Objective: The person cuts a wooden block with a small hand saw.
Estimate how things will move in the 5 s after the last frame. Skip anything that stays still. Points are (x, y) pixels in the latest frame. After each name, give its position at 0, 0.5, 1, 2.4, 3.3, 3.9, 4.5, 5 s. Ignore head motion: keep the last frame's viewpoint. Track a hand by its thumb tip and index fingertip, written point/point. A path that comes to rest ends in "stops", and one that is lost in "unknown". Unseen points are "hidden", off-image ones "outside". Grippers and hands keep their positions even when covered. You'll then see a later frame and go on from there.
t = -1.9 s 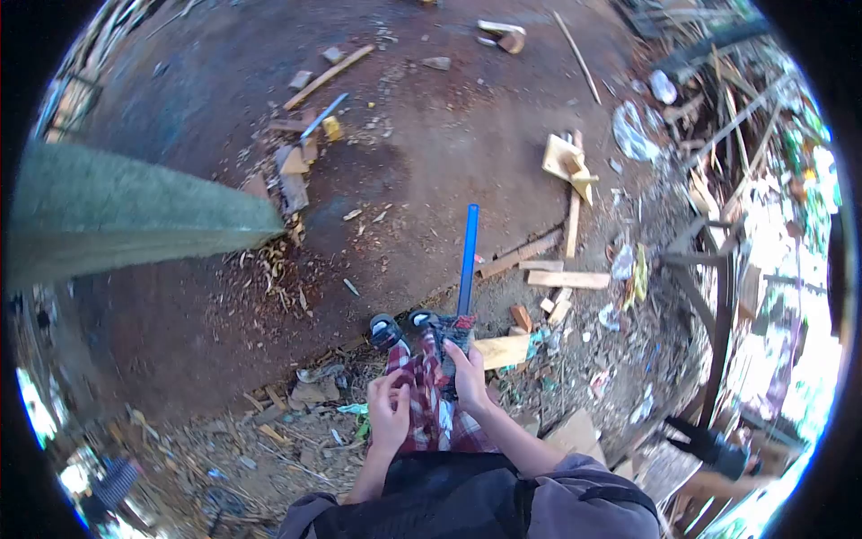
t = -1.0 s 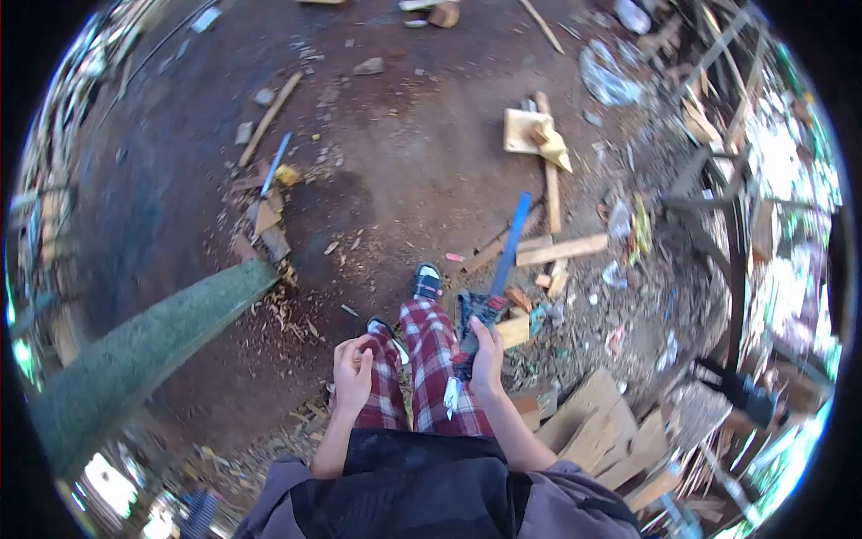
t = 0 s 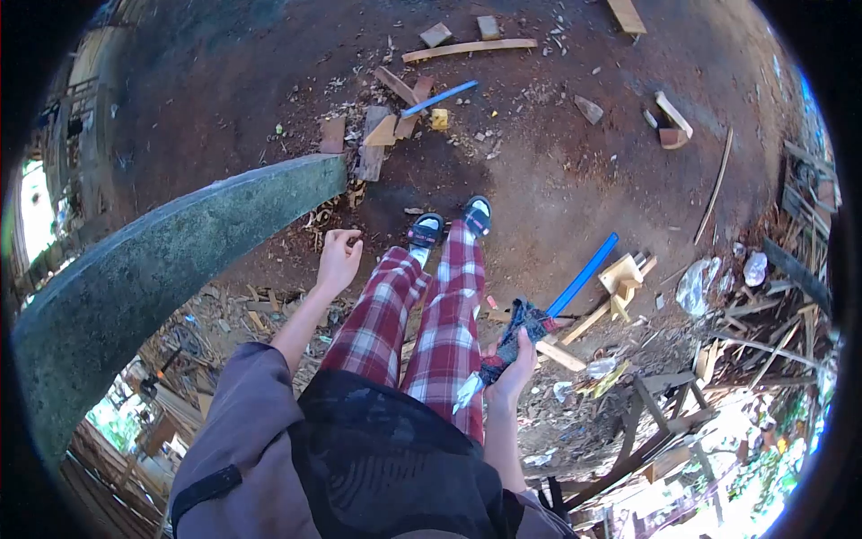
small hand saw with cloth-wrapped handle: (536, 323) (502, 262) (481, 209) (485, 222) (502, 290) (467, 367) (453, 427) (427, 444)
grooved reddish-brown wooden plank: (414, 106) (414, 106) (414, 106) (425, 175) (460, 261) (459, 338) (462, 390) (443, 411)
left hand: (360, 246)/(357, 237) (359, 178)/(353, 174) (412, 133)/(394, 121) (370, 194)/(413, 206) (453, 294)/(457, 265) (458, 382)/(467, 358) (457, 439)/(458, 425) (439, 455)/(437, 442)
right hand: (527, 331)/(512, 336) (496, 267)/(485, 276) (476, 214)/(470, 221) (475, 229)/(468, 229) (493, 290)/(483, 281) (457, 378)/(448, 367) (444, 436)/(440, 422) (425, 449)/(419, 439)

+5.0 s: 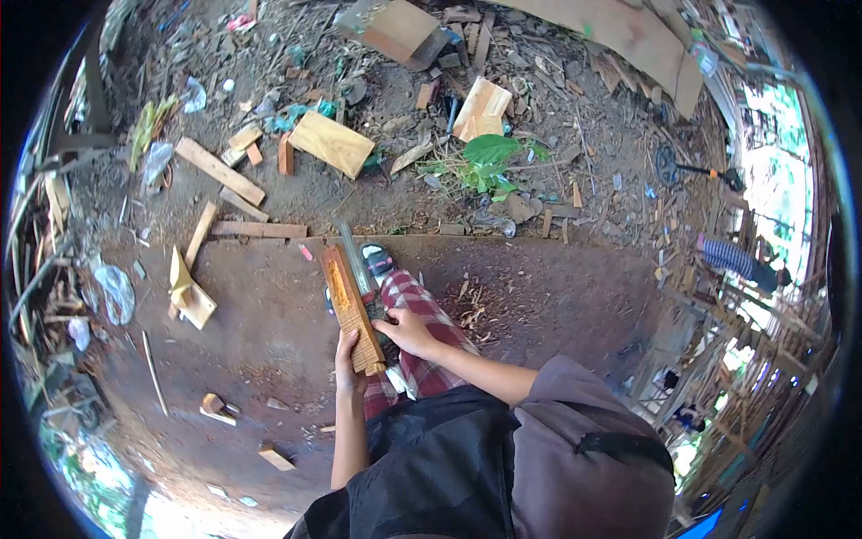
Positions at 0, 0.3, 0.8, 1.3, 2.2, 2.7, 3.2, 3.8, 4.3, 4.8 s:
small hand saw with cloth-wrapped handle: (370, 302) (377, 304) (396, 310) (433, 316) (346, 292) (273, 341) (268, 405) (281, 417) (271, 453) (238, 470)
grooved reddish-brown wooden plank: (352, 310) (346, 311) (334, 324) (450, 115) hidden hidden hidden hidden hidden hidden
left hand: (353, 332)/(357, 318) (347, 332)/(357, 324) (339, 325)/(345, 324) (436, 158)/(398, 147) (354, 350)/(357, 348) (370, 377)/(363, 378) (378, 398)/(379, 398) (372, 417)/(375, 412) (361, 436)/(364, 430) (349, 435)/(349, 427)
right hand: (375, 321)/(384, 325) (381, 320)/(390, 324) (398, 326)/(397, 334) (442, 327)/(440, 344) (357, 304)/(359, 308) (288, 349)/(298, 353) (278, 407)/(286, 407) (289, 422)/(289, 416) (272, 455)/(269, 450) (237, 473)/(235, 467)

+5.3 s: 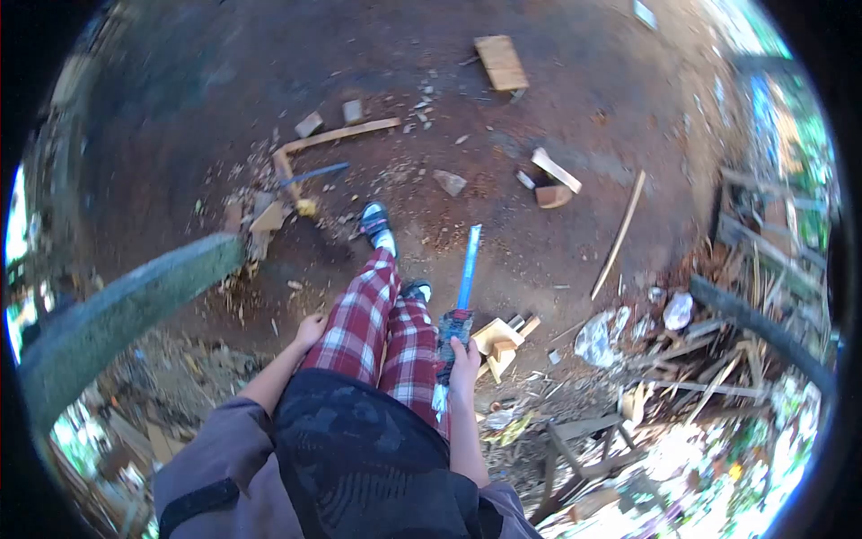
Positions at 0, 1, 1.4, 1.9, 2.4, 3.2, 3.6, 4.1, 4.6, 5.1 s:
small hand saw with cloth-wrapped handle: (458, 319) (356, 211) (380, 142) (317, 86) (232, 102) (270, 142) (321, 282) (312, 250) (309, 196) (322, 181)
left hand: (327, 319)/(328, 320) (309, 302)/(314, 306) (313, 276)/(322, 275) (350, 271)/(358, 276) (231, 98)/(246, 99) (260, 135)/(280, 141) (309, 278)/(327, 273) (302, 245)/(318, 242) (300, 184)/(318, 188) (313, 170)/(330, 178)
right hand: (455, 340)/(453, 338) (359, 223)/(366, 229) (388, 152)/(397, 153) (321, 91)/(337, 88) (237, 99)/(250, 94) outside (368, 21)/(388, 19) (428, 1)/outside outside outside

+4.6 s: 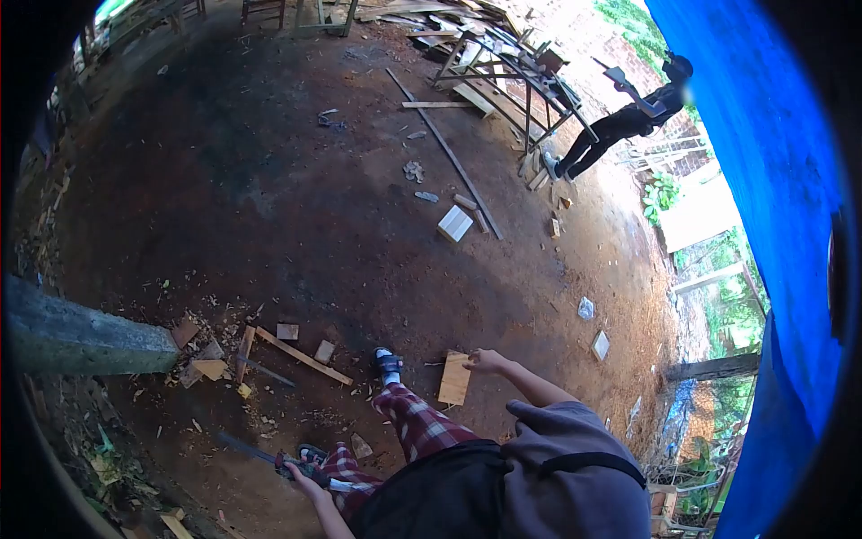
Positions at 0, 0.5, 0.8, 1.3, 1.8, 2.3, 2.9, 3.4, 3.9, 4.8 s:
small hand saw with cloth-wrapped handle: (284, 465) (297, 460) (296, 464) (297, 466) (292, 469) (298, 465) (301, 466) (301, 474) (294, 476) (247, 518)
left hand: (284, 459)/(289, 457) (297, 456)/(300, 454) (295, 460)/(297, 458) (296, 461)/(301, 458) (291, 465)/(296, 460) (297, 463)/(300, 460) (298, 461)/(303, 457) (302, 470)/(310, 467) (294, 470)/(300, 465) (245, 514)/(259, 511)
right hand: (463, 367)/(470, 358) (470, 373)/(477, 366) (462, 372)/(469, 366) (459, 371)/(467, 364) (470, 286)/(482, 286) (551, 144)/(551, 158) (489, 222)/(492, 222) (400, 422)/(412, 410) (405, 417)/(416, 413) (560, 180)/(556, 186)

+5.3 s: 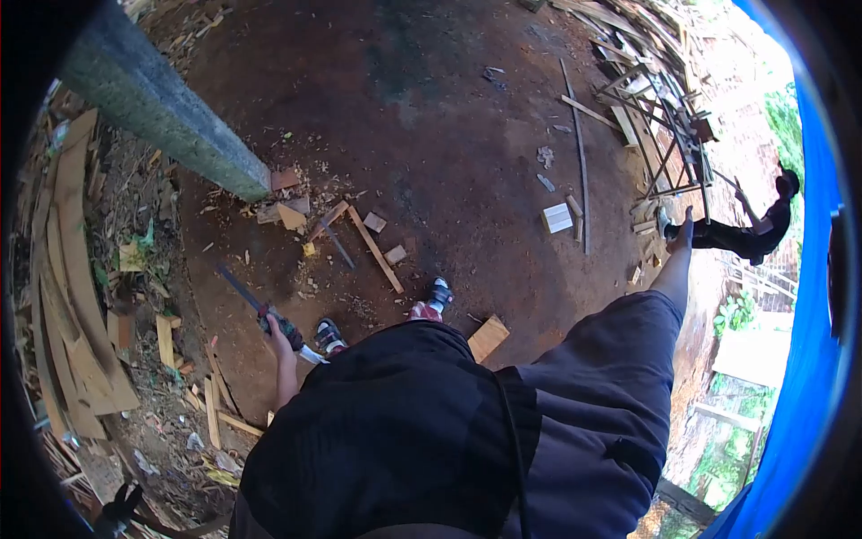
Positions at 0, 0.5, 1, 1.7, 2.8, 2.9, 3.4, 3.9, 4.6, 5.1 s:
small hand saw with cloth-wrapped handle: (267, 315) (270, 338) (272, 366) (273, 372) (346, 274) (354, 253) (391, 194) (404, 139) (376, 56) (340, 27)
left hand: (267, 312)/(280, 321) (274, 331)/(270, 339) (274, 359)/(269, 373) (277, 365)/(265, 376) (355, 274)/(340, 283) (359, 253)/(352, 258) (379, 198)/(380, 206) (383, 146)/(383, 149) (356, 78)/(356, 76) (308, 55)/(307, 52)
right hand: (688, 204)/(673, 217) (690, 207)/(679, 219) (684, 215)/(683, 244) (637, 252)/(632, 253) (400, 262)/(396, 274) (385, 260)/(379, 277) (391, 198)/(390, 206) (414, 141)/(410, 149) (380, 56)/(383, 64) (342, 27)/(347, 34)

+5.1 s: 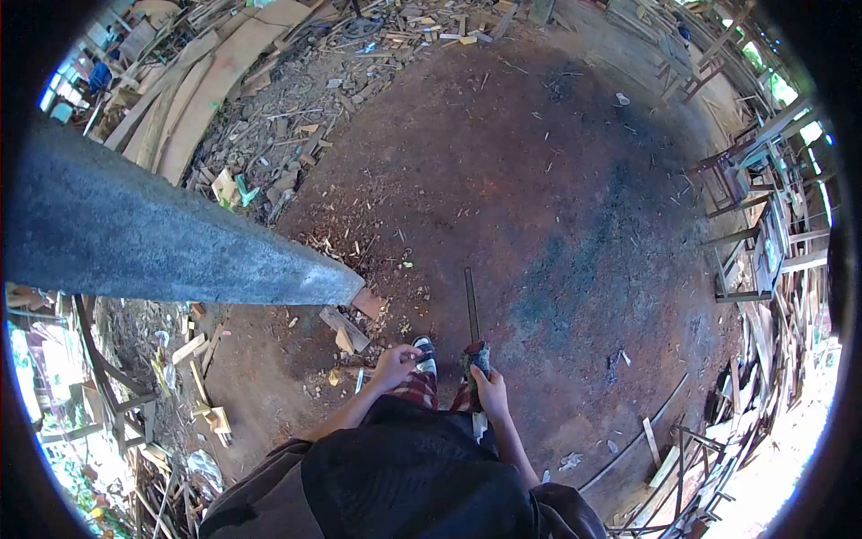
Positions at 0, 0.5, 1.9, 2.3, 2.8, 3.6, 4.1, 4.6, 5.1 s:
small hand saw with cloth-wrapped handle: (478, 354) (529, 310) (530, 96) (508, 59) (551, 36) (549, 19) (524, 27) (511, 28) (512, 31)
small grey wooden block: hidden hidden (483, 33) (483, 33) (483, 33) (483, 33) (483, 33) (484, 35) (465, 35)
left hand: (412, 362)/(419, 351) (435, 350)/(442, 341) (497, 210)/(499, 218) (567, 143)/(567, 144) (551, 28)/(542, 31) (552, 19)/(545, 16) (527, 26)/(523, 28) (514, 25)/(511, 27) (514, 28)/(512, 29)
right hand: (474, 368)/(474, 371) (528, 327)/(532, 330) (526, 100)/(530, 101) (507, 60)/(511, 63) (550, 28)/(548, 35) outside (495, 28)/(493, 28) (485, 37)/(487, 35) (471, 38)/(467, 33)

